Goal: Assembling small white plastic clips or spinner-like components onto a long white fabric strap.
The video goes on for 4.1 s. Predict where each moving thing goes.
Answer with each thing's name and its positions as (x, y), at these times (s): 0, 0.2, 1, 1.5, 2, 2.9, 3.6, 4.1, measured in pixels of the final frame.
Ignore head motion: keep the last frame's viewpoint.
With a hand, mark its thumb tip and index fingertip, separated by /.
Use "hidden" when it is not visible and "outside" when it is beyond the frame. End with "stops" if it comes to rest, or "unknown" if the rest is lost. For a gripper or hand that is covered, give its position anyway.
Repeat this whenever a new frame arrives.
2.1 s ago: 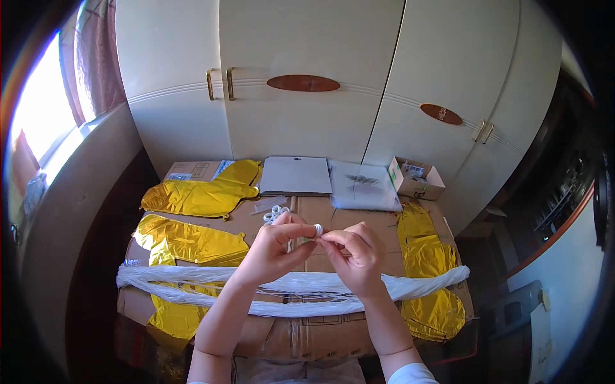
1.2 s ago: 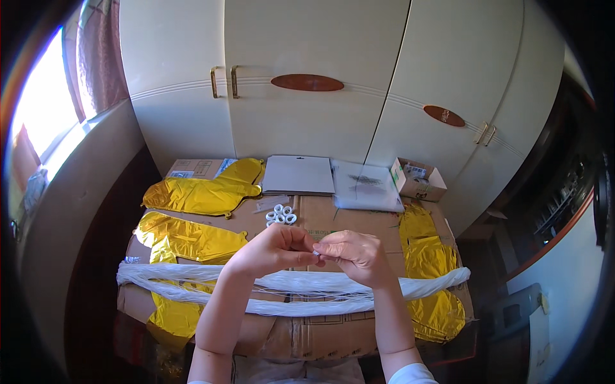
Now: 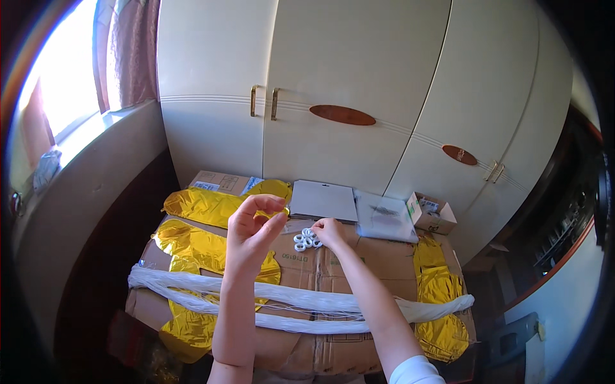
left hand: (284, 216)/(280, 205) (280, 215)/(276, 205) (310, 227)/(309, 217) (323, 235)/(324, 227) (344, 254)/(340, 246) (312, 289)/(314, 286) (317, 286)/(317, 285) (321, 290)/(318, 284)
right hand: (312, 228)/(313, 228) (313, 232)/(316, 231) (330, 291)/(330, 290) (327, 295)/(327, 294) (333, 295)/(332, 293) (335, 292)/(334, 289) (331, 294)/(329, 289) (333, 288)/(329, 286)

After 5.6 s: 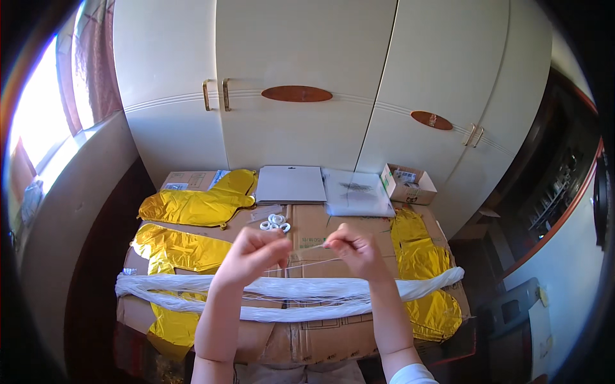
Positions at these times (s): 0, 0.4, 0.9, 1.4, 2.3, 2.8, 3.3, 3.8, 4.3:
white string coil: (306, 250) (306, 252) (298, 251) (304, 223) (303, 259) (293, 218) (303, 236) (312, 253) (307, 231)
left hand: (286, 246)/(291, 258) (294, 250)/(292, 252) (281, 252)/(287, 255) (298, 240)/(303, 236) (298, 250)/(303, 257) (288, 230)/(298, 231) (288, 239)/(295, 237) (303, 255)/(314, 252) (304, 242)/(312, 239)
right hand: (330, 245)/(327, 245) (332, 248)/(329, 250) (310, 257)/(311, 257) (307, 264)/(309, 260) (318, 252)/(318, 252) (312, 250)/(312, 249) (318, 257)/(315, 254) (320, 246)/(318, 243) (310, 257)/(308, 252)

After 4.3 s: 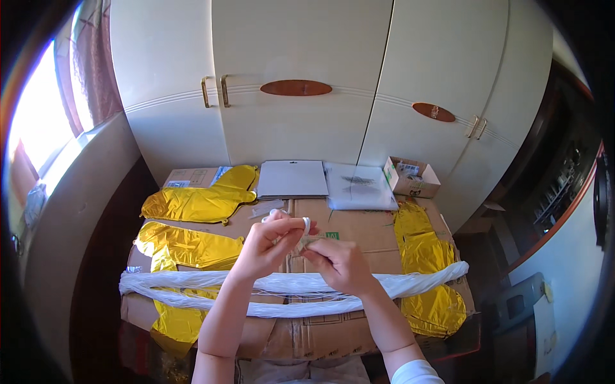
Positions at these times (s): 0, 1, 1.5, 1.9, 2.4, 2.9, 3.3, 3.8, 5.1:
white string coil: (307, 225) (309, 228) (311, 232) (313, 236) (306, 222) (310, 248) (300, 240) (279, 211) (272, 213)
left hand: (303, 237)/(311, 233) (302, 240)/(311, 227) (316, 262)/(316, 256) (308, 243)/(320, 238) (305, 233)/(317, 220) (309, 255)/(314, 252) (300, 241)/(293, 231) (236, 197)/(234, 188) (275, 208)/(277, 207)
right hand: (310, 252)/(308, 247) (309, 251)/(315, 246) (320, 250)/(326, 246) (320, 238)/(319, 231) (326, 245)/(319, 236) (317, 250)/(316, 243) (313, 238)/(313, 235) (287, 207)/(287, 206) (283, 208)/(283, 204)

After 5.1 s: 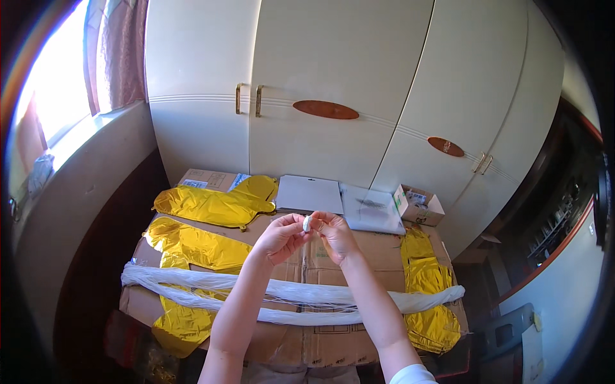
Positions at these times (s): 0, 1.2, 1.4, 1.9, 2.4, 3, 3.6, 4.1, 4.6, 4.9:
white string coil: (307, 224) (298, 231) (298, 229) (298, 233) (298, 233) (298, 233) hidden hidden hidden hidden
white string strand: hidden hidden hidden hidden hidden hidden (343, 256) (329, 232) (338, 243) (325, 225)
left hand: (303, 220)/(305, 220) (273, 212)/(273, 208) (273, 212)/(273, 207) (274, 212)/(274, 206) (308, 226)/(304, 221) (331, 265)/(324, 262) (337, 249)/(338, 257) (307, 216)/(310, 203) (322, 236)/(325, 227) (315, 226)/(322, 215)
right hand: (311, 221)/(311, 217) (301, 229)/(303, 228) (305, 230)/(305, 230) (312, 227)/(313, 225) (309, 287)/(310, 283) (335, 267)/(331, 257) (335, 276)/(317, 248) (356, 256)/(353, 267) (348, 259)/(347, 262) (334, 258)/(338, 259)

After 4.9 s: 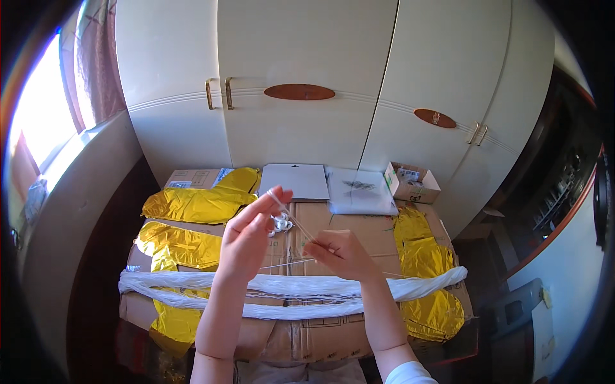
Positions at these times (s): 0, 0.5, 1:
white string strand: (290, 215) (297, 225) (311, 244)
left hand: (274, 219)/(282, 206) (288, 219)/(287, 227) (291, 243)/(302, 236)
right hand: (307, 250)/(312, 251) (307, 254)/(313, 254) (322, 243)/(326, 244)

